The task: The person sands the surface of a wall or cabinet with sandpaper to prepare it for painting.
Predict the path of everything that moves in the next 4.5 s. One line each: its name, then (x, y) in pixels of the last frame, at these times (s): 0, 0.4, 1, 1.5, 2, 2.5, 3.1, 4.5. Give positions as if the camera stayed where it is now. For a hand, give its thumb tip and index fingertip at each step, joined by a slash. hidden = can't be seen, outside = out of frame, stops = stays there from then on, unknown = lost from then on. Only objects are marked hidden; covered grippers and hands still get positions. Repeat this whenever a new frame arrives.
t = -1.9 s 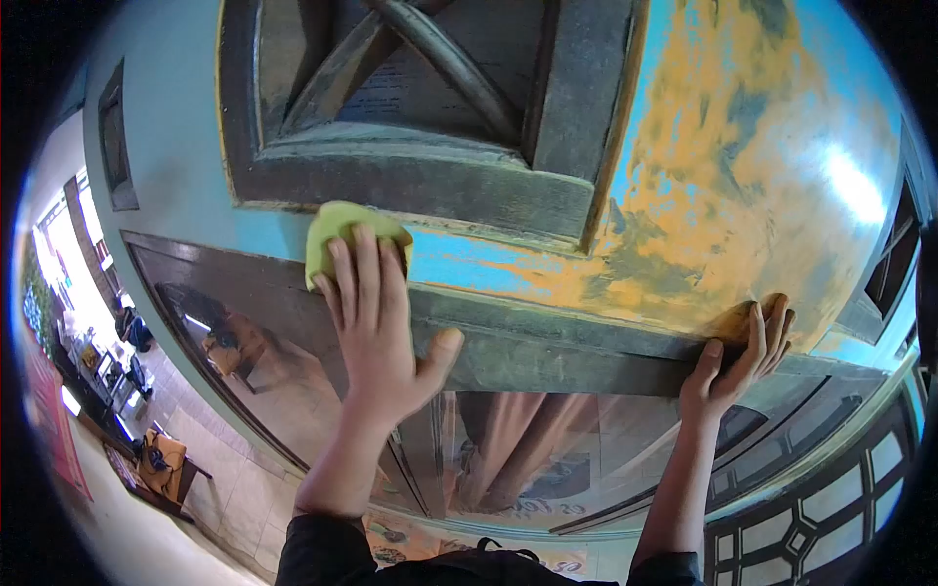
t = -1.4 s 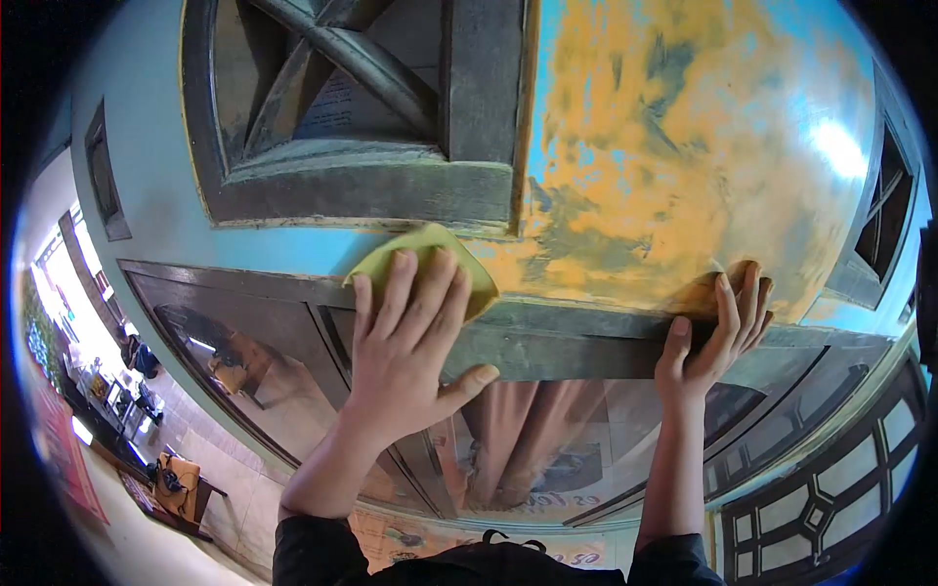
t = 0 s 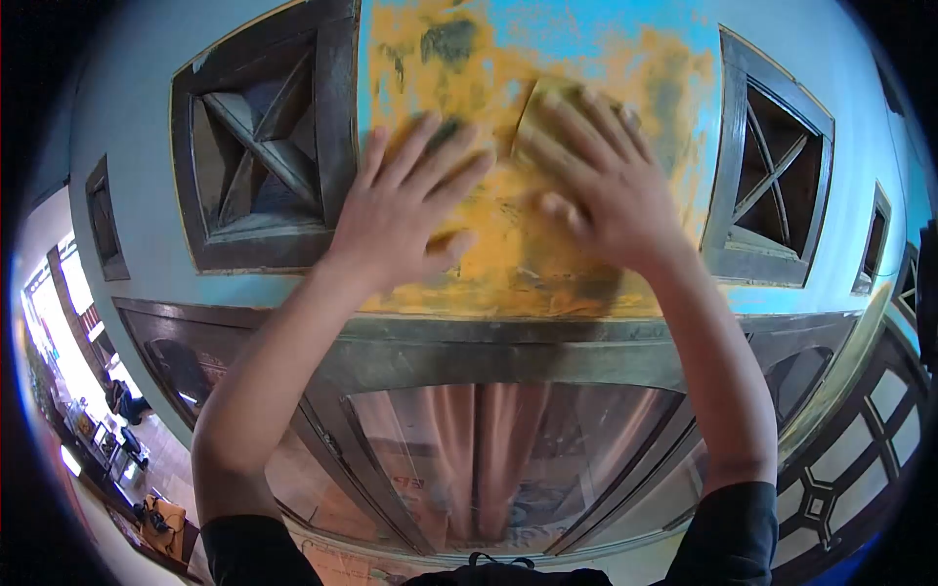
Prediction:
yellow-green sandpaper sheet: (572, 129) (612, 133) (563, 201) (623, 78) (596, 45) (568, 16) hidden (549, 240)
left hand: (465, 230)/(485, 155) (479, 156)/(491, 81) (468, 181)/(473, 112) (468, 77)/(478, 12) (472, 15)/outside (455, 5)/outside (451, 5)/outside (462, 20)/outside
right hand: (540, 196)/(524, 129) (567, 214)/(566, 139) (532, 292)/(520, 218) (586, 149)/(597, 70) (600, 9)/outside (524, 53)/outside (579, 14)/outside (539, 331)/(518, 266)

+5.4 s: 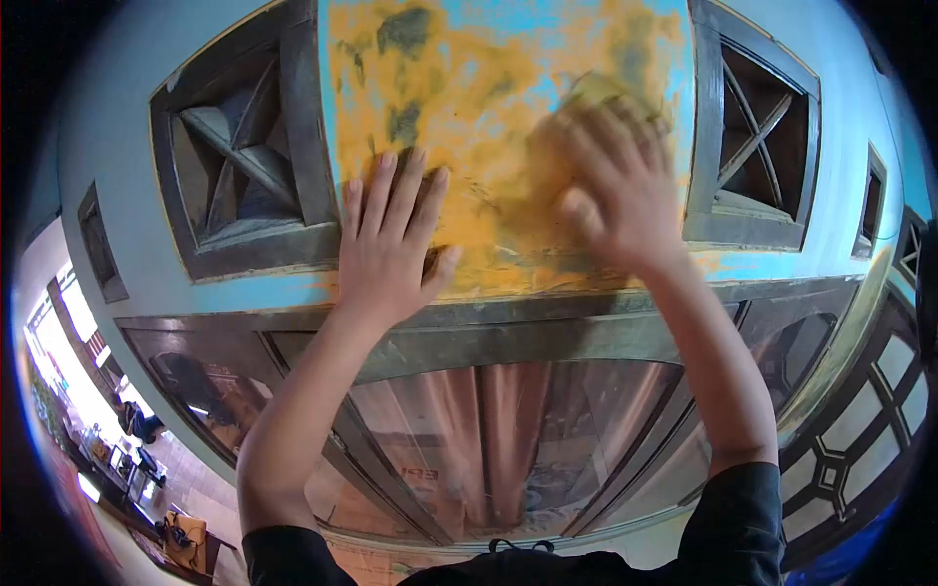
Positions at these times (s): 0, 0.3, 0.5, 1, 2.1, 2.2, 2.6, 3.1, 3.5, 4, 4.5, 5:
yellow-green sandpaper sheet: (613, 120) (675, 186) (631, 271) (639, 274) (497, 262) (494, 254) (576, 294) (692, 273) (659, 294) (688, 262) (690, 262) (674, 289)
left hand: (446, 243)/(435, 170) (453, 310)/(433, 249) (451, 333)/(429, 277) (396, 326)/(358, 281) (331, 333)/(288, 294) (331, 334)/(287, 294) (353, 335)/(309, 289) (491, 342)/(457, 288) (525, 340)/(499, 290) (524, 338)/(498, 294) stops
right hand: (557, 189)/(564, 127) (594, 237)/(617, 178) (580, 315)/(599, 261) (593, 307)/(621, 262) (442, 305)/(459, 257) (430, 303)/(451, 256) (524, 329)/(538, 287) (636, 298)/(665, 263) (604, 330)/(626, 284) (631, 292)/(660, 250) (633, 295)/(661, 252) (617, 317)/(642, 275)

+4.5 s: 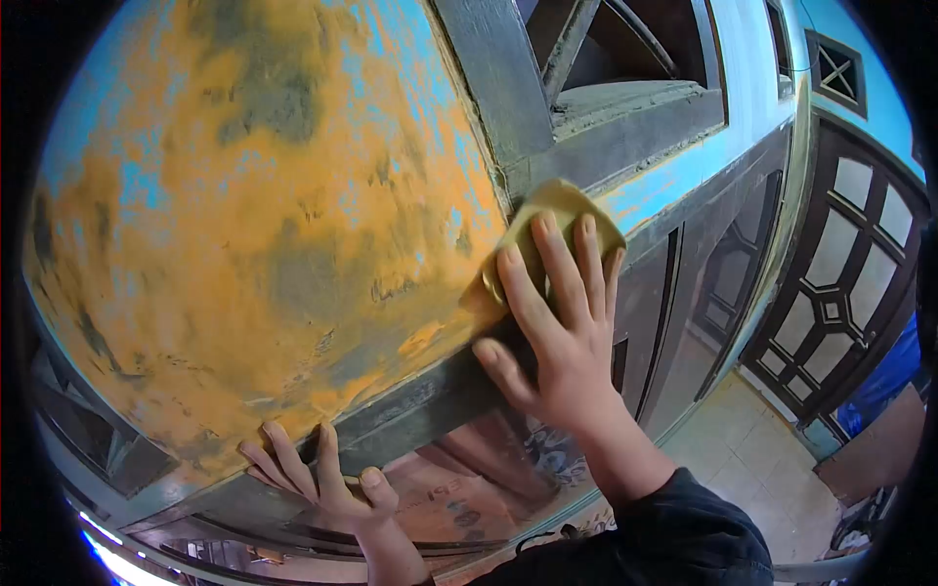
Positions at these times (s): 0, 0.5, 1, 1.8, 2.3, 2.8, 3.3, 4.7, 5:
yellow-green sandpaper sheet: (555, 242) (548, 290) (525, 239) (494, 247) (477, 285) (533, 303) (659, 213) (666, 224) (657, 227)
left hand: (361, 469)/(319, 423) (362, 468)/(319, 423) (360, 466)/(320, 422) (366, 465)/(319, 422) (367, 469)/(323, 424) (368, 469)/(322, 428) (363, 461)/(308, 422) (491, 305)/(492, 215) (493, 317)/(503, 243)
right hand: (479, 341)/(494, 254) (476, 376)/(484, 300) (456, 353)/(452, 264) (424, 373)/(416, 275) (414, 387)/(404, 300) (485, 372)/(485, 301) (595, 266)/(624, 201) (611, 303)/(626, 221) (606, 311)/(616, 224)

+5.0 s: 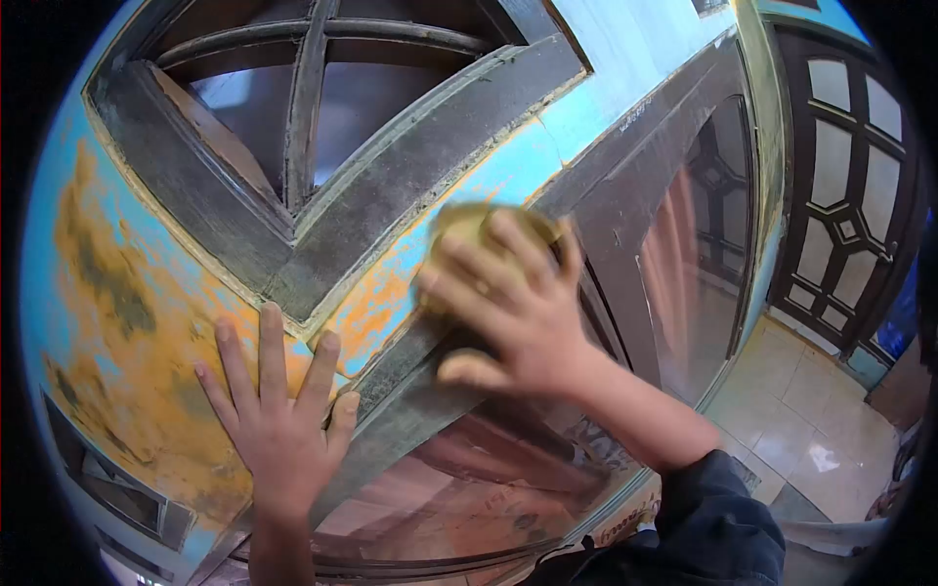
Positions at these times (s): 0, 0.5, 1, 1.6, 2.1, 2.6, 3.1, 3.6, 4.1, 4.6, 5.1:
yellow-green sandpaper sheet: (488, 255) (513, 202) (378, 356) (90, 376) (83, 394) (87, 398) (70, 399) (57, 399) (106, 407) (91, 402) (63, 396)
left hand: (339, 392)/(321, 331) (345, 394)/(327, 333) (211, 425)/(167, 368) (112, 419)/(76, 388) (113, 439)/(72, 404) (120, 446)/(82, 414) unknown
right hand: (435, 370)/(428, 274) (469, 295)/(485, 197) (375, 449)/(335, 383) (142, 444)/(97, 390) (118, 416)/(84, 404) (125, 382)/(102, 392) (107, 366)/(75, 367) (79, 350)/(51, 305) (86, 325)/(66, 304) (93, 337)/(68, 309) (93, 333)/(67, 308)

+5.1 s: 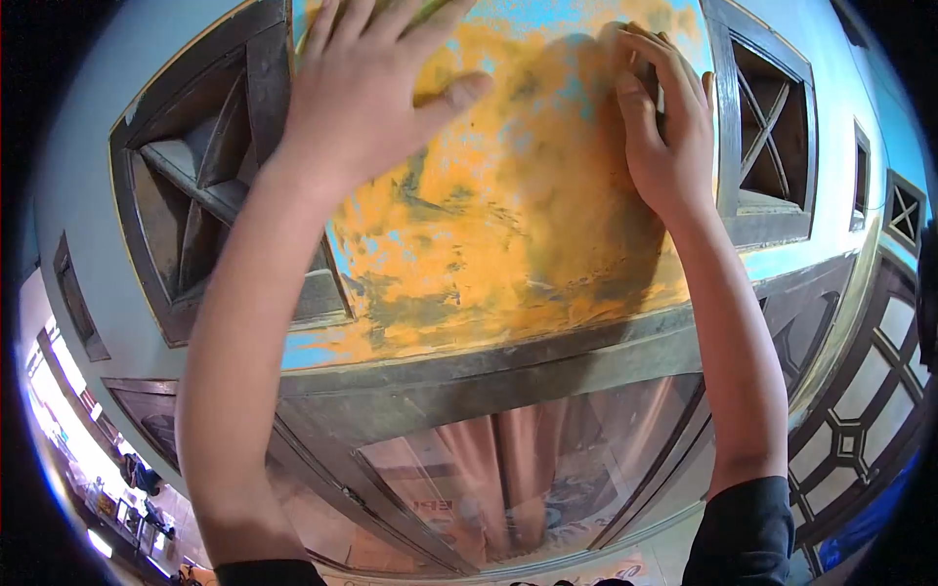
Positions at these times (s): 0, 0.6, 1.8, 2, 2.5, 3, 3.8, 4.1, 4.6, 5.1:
yellow-green sandpaper sheet: (388, 15) hidden outside outside outside outside (559, 23) (594, 202) (574, 146) (485, 70)
right hand: (631, 81)/(624, 34) (666, 64)/(657, 16) (641, 6)/outside (625, 12)/outside (632, 8)/outside (680, 5)/outside (681, 14)/outside (683, 20)/outside (681, 24)/outside (654, 93)/(654, 23)

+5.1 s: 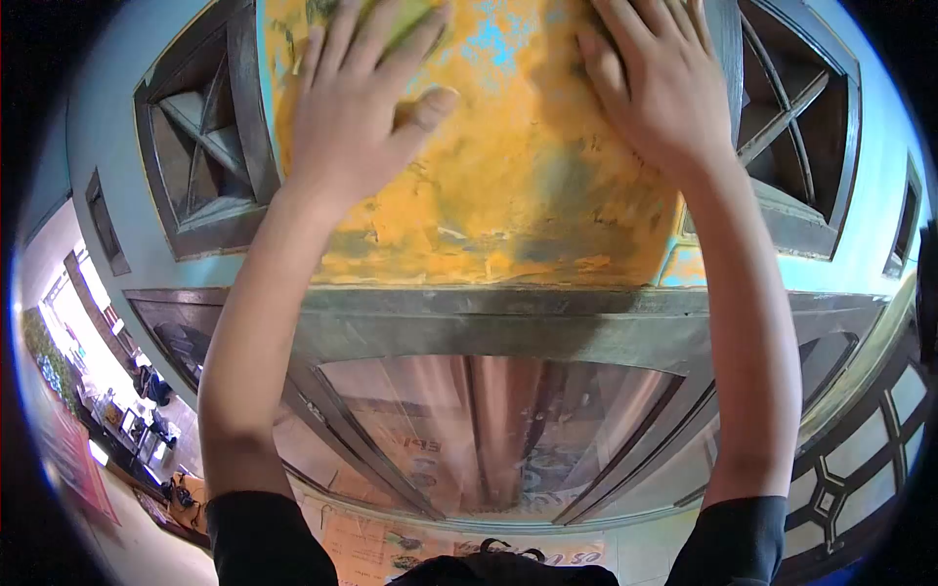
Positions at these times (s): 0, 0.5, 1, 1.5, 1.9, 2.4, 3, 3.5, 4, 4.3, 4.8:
yellow-green sandpaper sheet: (384, 29) (455, 185) (349, 226) (266, 244) (258, 278) (203, 275) (213, 273) (258, 286) (220, 270) (229, 277) (250, 287)
left hand: (475, 120)/(476, 33) (503, 248)/(501, 166) (423, 270)/(393, 193) (325, 275)/(281, 222) (308, 305)/(264, 260) (242, 282)/(201, 259) (255, 291)/(214, 257) (306, 310)/(253, 265) (280, 287)/(230, 254) (275, 288)/(228, 261) (303, 304)/(248, 267)
right hand: (593, 34)/outside (564, 220)/(562, 146) (548, 286)/(560, 223) (518, 314)/(558, 260) (493, 319)/(553, 267) (476, 317)/(532, 271) (470, 318)/(534, 268) (368, 310)/(373, 275) (380, 316)/(372, 291) (380, 320)/(375, 293) (493, 327)/(526, 286)

